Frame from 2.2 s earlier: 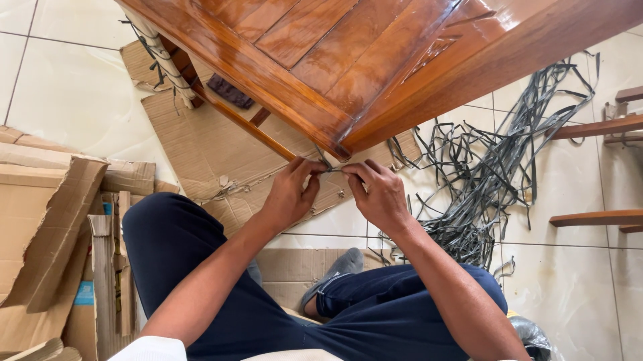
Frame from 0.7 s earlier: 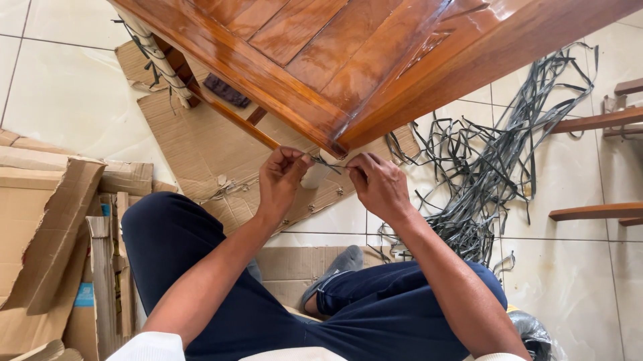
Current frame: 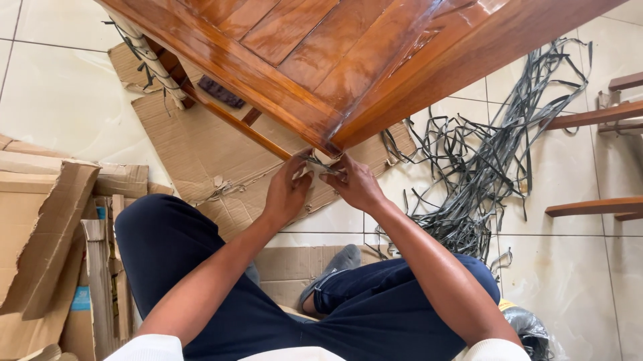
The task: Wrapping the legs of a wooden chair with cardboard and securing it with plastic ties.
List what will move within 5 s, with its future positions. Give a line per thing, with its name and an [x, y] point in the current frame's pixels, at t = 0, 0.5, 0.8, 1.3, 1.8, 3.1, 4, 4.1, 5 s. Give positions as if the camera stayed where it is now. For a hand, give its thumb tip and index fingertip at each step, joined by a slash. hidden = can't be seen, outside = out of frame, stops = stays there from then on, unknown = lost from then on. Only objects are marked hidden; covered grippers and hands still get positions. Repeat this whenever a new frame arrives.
dark plastic tie: [321, 167] [316, 167] [320, 170] [339, 186] stops
dark plastic tie: hidden hidden hidden hidden [415, 243] [388, 219] [366, 220] [364, 214] [380, 194]
folded cardboard sleeve: [318, 167] [316, 169] [318, 171] [327, 183] stops
left hand: [309, 177]/[309, 150] [310, 174]/[310, 151] [315, 176]/[312, 151] [326, 214]/[312, 198] [333, 247]/[331, 231] [381, 227]/[384, 227] [373, 230]/[362, 216] [367, 227]/[366, 227] [331, 197]/[310, 162]
right hand: [322, 177]/[332, 157] [318, 174]/[327, 157] [318, 178]/[326, 157] [372, 205]/[378, 190] [413, 246]/[416, 236] [402, 220]/[387, 214] [382, 199]/[366, 196] [379, 199]/[363, 196] [384, 195]/[379, 200]

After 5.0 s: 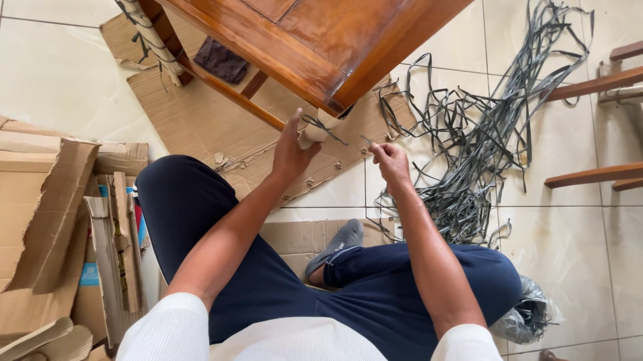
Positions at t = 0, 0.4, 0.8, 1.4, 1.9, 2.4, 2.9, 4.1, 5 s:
dark plastic tie: [370, 143] [342, 141] [333, 160] [329, 154] [327, 151] [329, 146] [323, 147] stops
left hand: [320, 146]/[297, 112] [319, 143]/[309, 128] [320, 148]/[314, 128] [299, 132]/[303, 103] [306, 127]/[309, 122] [303, 136]/[299, 134] [306, 138]/[307, 141] [299, 154]/[302, 160] [319, 156]/[319, 158]
right hand: [373, 144]/[370, 150] [342, 135]/[339, 136] [328, 145]/[329, 138] [312, 146]/[315, 139] [307, 147]/[317, 142] [311, 140]/[322, 133] [318, 153]/[314, 157] [337, 147]/[333, 143] [321, 167]/[321, 160]

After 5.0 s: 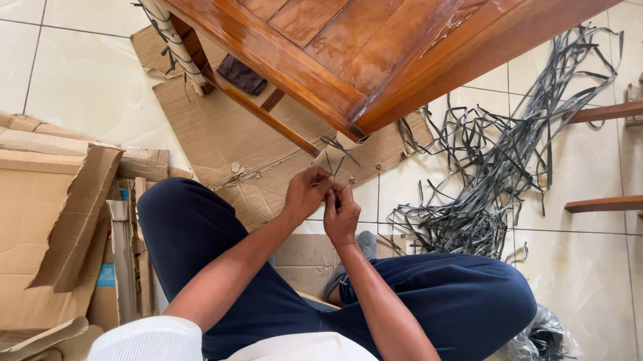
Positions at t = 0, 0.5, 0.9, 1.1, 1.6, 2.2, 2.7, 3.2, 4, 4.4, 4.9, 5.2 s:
left hand: [329, 180]/[329, 181] [331, 181]/[330, 183] [328, 177]/[330, 177] [328, 180]/[329, 178] [327, 173]/[325, 165] [326, 163]/[329, 169] [323, 177]/[329, 166] [316, 172]/[317, 169] [314, 170]/[313, 167] [322, 179]/[319, 180] [329, 167]/[327, 167] [331, 164]/[328, 164]
right hand: [331, 191]/[332, 184] [338, 173]/[339, 173] [343, 169]/[341, 170] [339, 171]/[341, 167] [336, 174]/[333, 166] [336, 171]/[339, 166] [337, 174]/[336, 170] [348, 165]/[349, 164] [347, 163]/[351, 163] [336, 172]/[334, 166] stops

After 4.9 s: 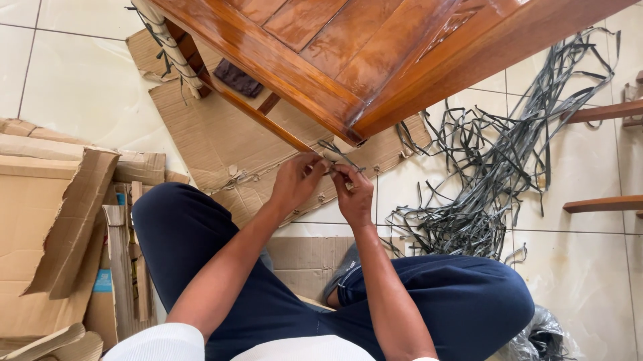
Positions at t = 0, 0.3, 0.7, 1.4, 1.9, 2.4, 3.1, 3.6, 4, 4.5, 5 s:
dark plastic tie: [331, 167] [331, 167] [334, 169] [334, 165] [333, 163] [334, 163] [335, 163] [333, 163] [317, 166] stops
left hand: [327, 167]/[326, 168] [330, 164]/[326, 164] [332, 165]/[329, 164] [331, 162]/[329, 166] [327, 165]/[327, 168] [328, 169]/[328, 162] [322, 162]/[320, 157] [319, 162]/[318, 156] [322, 196]/[316, 189] [330, 228]/[329, 217] [337, 229]/[336, 219]
right hand: [333, 173]/[334, 167] [333, 172]/[334, 167] [334, 176]/[336, 175] [338, 171]/[339, 168] [332, 173]/[336, 166] [335, 172]/[334, 167] [344, 172]/[346, 171] [341, 174]/[344, 177] [322, 195]/[321, 190] [358, 221]/[365, 216] [385, 231]/[385, 224]

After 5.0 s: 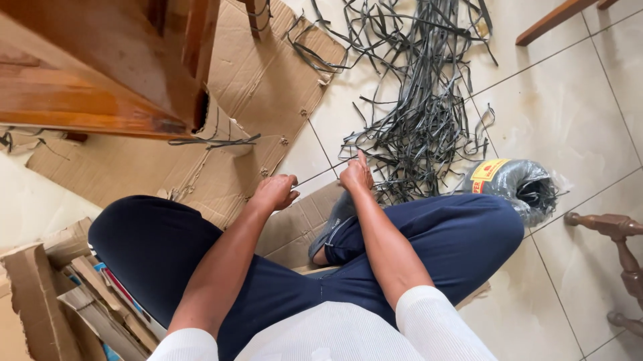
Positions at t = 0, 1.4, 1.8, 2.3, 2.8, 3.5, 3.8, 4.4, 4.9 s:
dark plastic tie: [351, 157] [283, 168] [305, 151] [263, 162] [246, 166] [252, 152] [253, 150] [242, 161] [237, 166]
left hand: [297, 194]/[294, 185] [274, 157]/[276, 158] [225, 160]/[221, 162] [207, 155]/[211, 149] [202, 161]/[199, 139] [209, 163]/[209, 159] [222, 171]/[221, 168] [234, 173]/[233, 170] [236, 174]/[233, 171]
right hand: [349, 170]/[347, 162] [286, 170]/[284, 172] [307, 144]/[308, 147] [245, 134]/[241, 126] [232, 150]/[231, 157] [246, 149]/[247, 145] [250, 146]/[250, 142] [243, 156]/[243, 155] [240, 161]/[242, 163]

